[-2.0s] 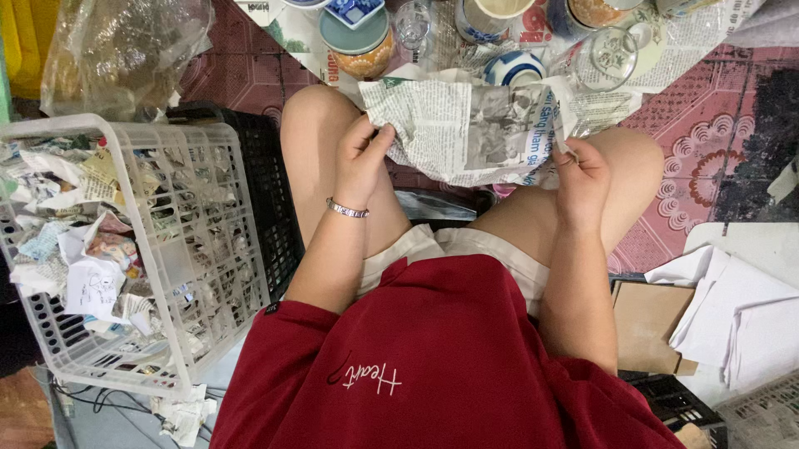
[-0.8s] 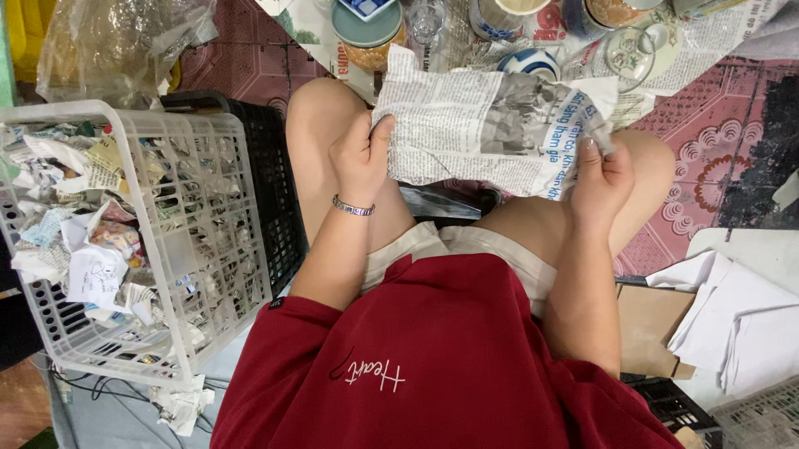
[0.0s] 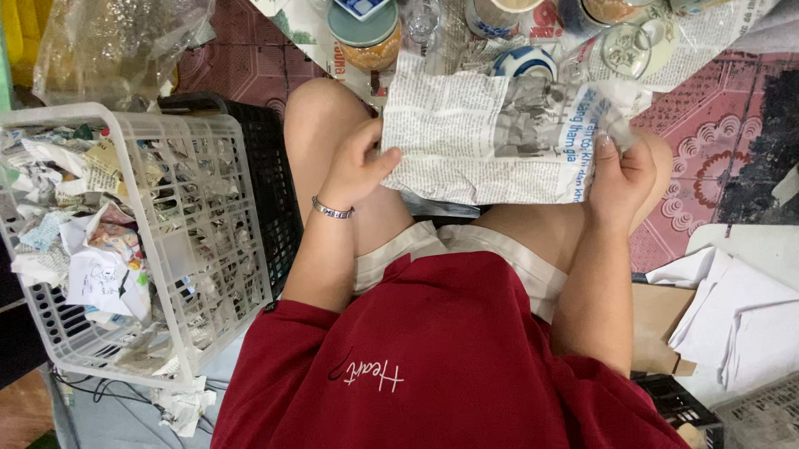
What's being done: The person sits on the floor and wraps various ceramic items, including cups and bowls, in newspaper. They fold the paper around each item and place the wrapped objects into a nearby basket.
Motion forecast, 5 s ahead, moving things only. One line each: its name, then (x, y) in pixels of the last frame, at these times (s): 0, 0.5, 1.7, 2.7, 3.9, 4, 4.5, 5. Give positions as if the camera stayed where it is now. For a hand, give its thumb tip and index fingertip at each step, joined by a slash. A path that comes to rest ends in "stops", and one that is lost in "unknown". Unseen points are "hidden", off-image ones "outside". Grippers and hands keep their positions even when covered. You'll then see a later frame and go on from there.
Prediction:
newspaper sheet with blue headline and photo: (497, 137) (508, 121) (513, 117) (477, 159) (484, 145) (485, 145) (461, 157) (473, 175)
left hand: (402, 151)/(398, 127) (416, 174)/(423, 134) (402, 127)/(363, 87) (442, 156)/(444, 143) (442, 172)/(454, 148) (439, 183)/(450, 148) (418, 134)/(389, 84) (418, 139)/(415, 112)
right hand: (601, 139)/(605, 129) (628, 136)/(624, 142) (627, 140)/(630, 139) (516, 181)/(511, 170) (515, 179)/(519, 147) (520, 172)/(517, 146) (515, 196)/(502, 159) (528, 133)/(522, 100)

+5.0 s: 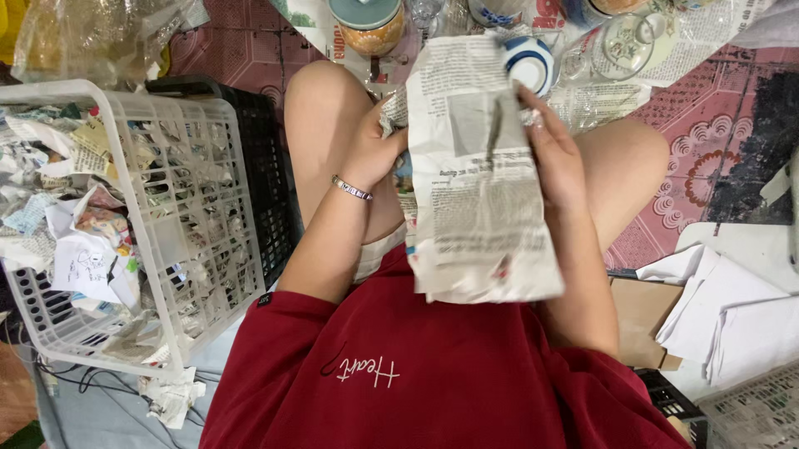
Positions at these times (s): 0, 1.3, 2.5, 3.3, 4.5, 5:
newspaper sheet with blue headline and photo: (474, 168) (478, 167) (465, 174) (474, 172) (485, 137) (513, 154)
left hand: (419, 130)/(417, 102) (439, 149)/(433, 104) (416, 112)/(443, 105) (437, 148)/(439, 106) (443, 154)/(442, 135) (464, 179)/(469, 168)
right hand: (533, 126)/(527, 92) (516, 128)/(535, 132) (526, 177)/(509, 170) (515, 166)/(512, 153) (555, 175)/(565, 121) (508, 163)/(517, 145)

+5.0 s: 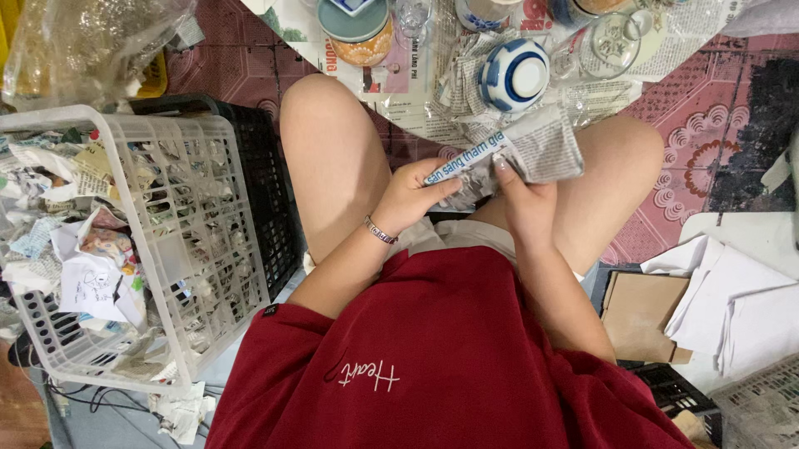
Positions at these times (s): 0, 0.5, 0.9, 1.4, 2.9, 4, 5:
newspaper sheet with blue headline and photo: (506, 156) (468, 202) (476, 196) (463, 168) (499, 103) (471, 116) (488, 127)
left hand: (457, 184)/(462, 172) (450, 181)/(454, 181) (463, 205)/(467, 178) (451, 177)/(444, 159) (466, 84)/(481, 88) (452, 100)/(461, 92) (442, 138)/(449, 132)
right hand: (501, 166)/(509, 147) (473, 198)/(462, 181) (474, 190)/(473, 166) (469, 173)/(468, 156) (509, 118)/(555, 70) (485, 116)/(547, 71) (491, 124)/(553, 64)

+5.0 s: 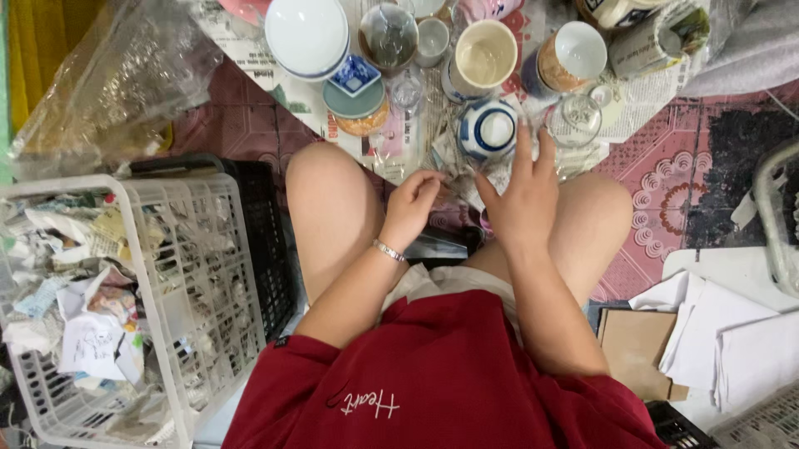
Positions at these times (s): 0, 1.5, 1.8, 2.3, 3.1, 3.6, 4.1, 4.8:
crumpled newspaper wrapping: hidden outside outside (454, 198) (429, 193) (438, 205) (430, 201) (455, 185)
glossy black dish: hidden hidden hidden hidden (457, 190) (462, 215) (464, 201) (569, 134)
left hand: (434, 186)/(440, 179) (425, 171)/(438, 168) (401, 164)/(419, 160) (427, 218)/(433, 169) (419, 187)/(434, 168) (429, 202)/(437, 173) (427, 198)/(428, 169) (418, 182)/(424, 160)
right hand: (477, 174)/(526, 125) outside outside (482, 199)/(479, 196) (464, 243)/(469, 231) (467, 200)/(490, 182) (488, 180)/(496, 156) (608, 131)/(622, 110)

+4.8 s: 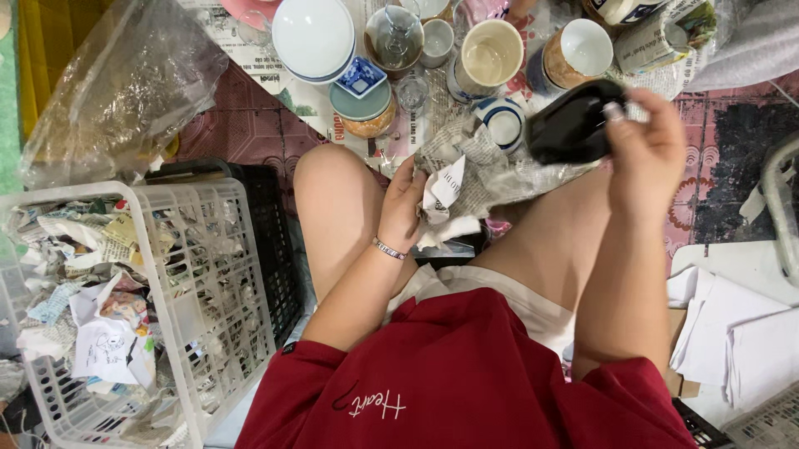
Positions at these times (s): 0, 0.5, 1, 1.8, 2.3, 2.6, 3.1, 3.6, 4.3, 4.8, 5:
crumpled newspaper wrapping: (459, 177) (462, 181) (451, 184) (461, 187) (473, 209) (480, 200) (490, 194) (496, 191) (476, 196) (489, 211) (482, 235)
glossy black dish: (574, 122) outside outside hidden hidden hidden hidden hidden hidden hidden hidden
left hand: (423, 174)/(428, 152) (427, 175)/(434, 154) (428, 173)/(434, 154) (431, 180)/(428, 153) (446, 210)/(448, 168) (445, 211)/(434, 159) (440, 186)/(435, 191) (445, 191)/(442, 168) (423, 174)/(425, 161) (444, 192)/(407, 152) (465, 240)/(463, 194)
right hand: (613, 117)/(628, 97) (743, 8)/outside outside (499, 216)/(525, 160) (493, 212)/(489, 202) (528, 185)/(517, 184) (537, 192)/(521, 190) (543, 194)/(528, 185) (529, 193)/(532, 185) (531, 203)/(560, 166) (508, 229)/(513, 188)

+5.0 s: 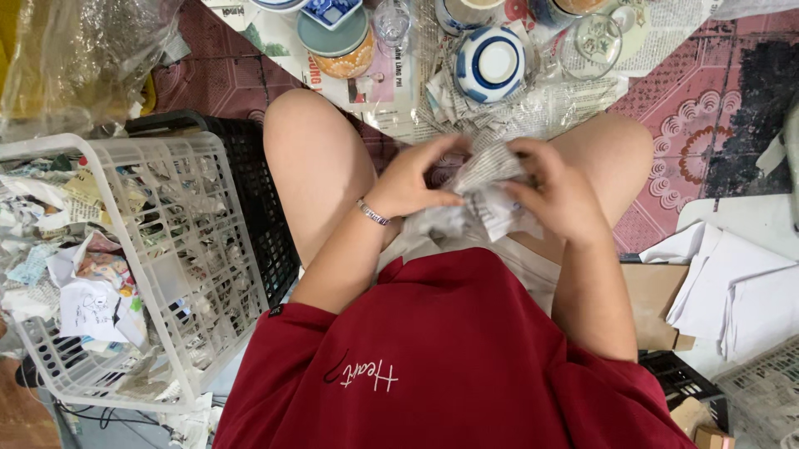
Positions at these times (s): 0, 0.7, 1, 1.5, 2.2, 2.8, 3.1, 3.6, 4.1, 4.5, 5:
crumpled newspaper wrapping: (481, 193) (461, 169) (462, 164) (487, 186) (480, 169) (477, 162) (480, 158) (480, 154) (483, 155) (486, 176) (447, 178)
left hand: (462, 199)/(462, 146) (433, 141)/(443, 133) (428, 135)/(434, 130) (427, 172)/(450, 167) (437, 186)/(446, 167) (444, 192)/(446, 160) (429, 183)/(443, 162) (442, 179)/(439, 150) (439, 162)/(444, 131) (443, 188)/(439, 120) (440, 160)/(433, 142)
right hand: (510, 188)/(518, 141) (498, 182)/(502, 149) (502, 179)/(501, 150) (530, 192)/(534, 184) (525, 196)/(521, 178) (504, 202)/(507, 181) (514, 191)/(514, 160) (520, 178)/(519, 175) (524, 167)/(525, 153) (520, 166)/(528, 141) (467, 185)/(479, 139)

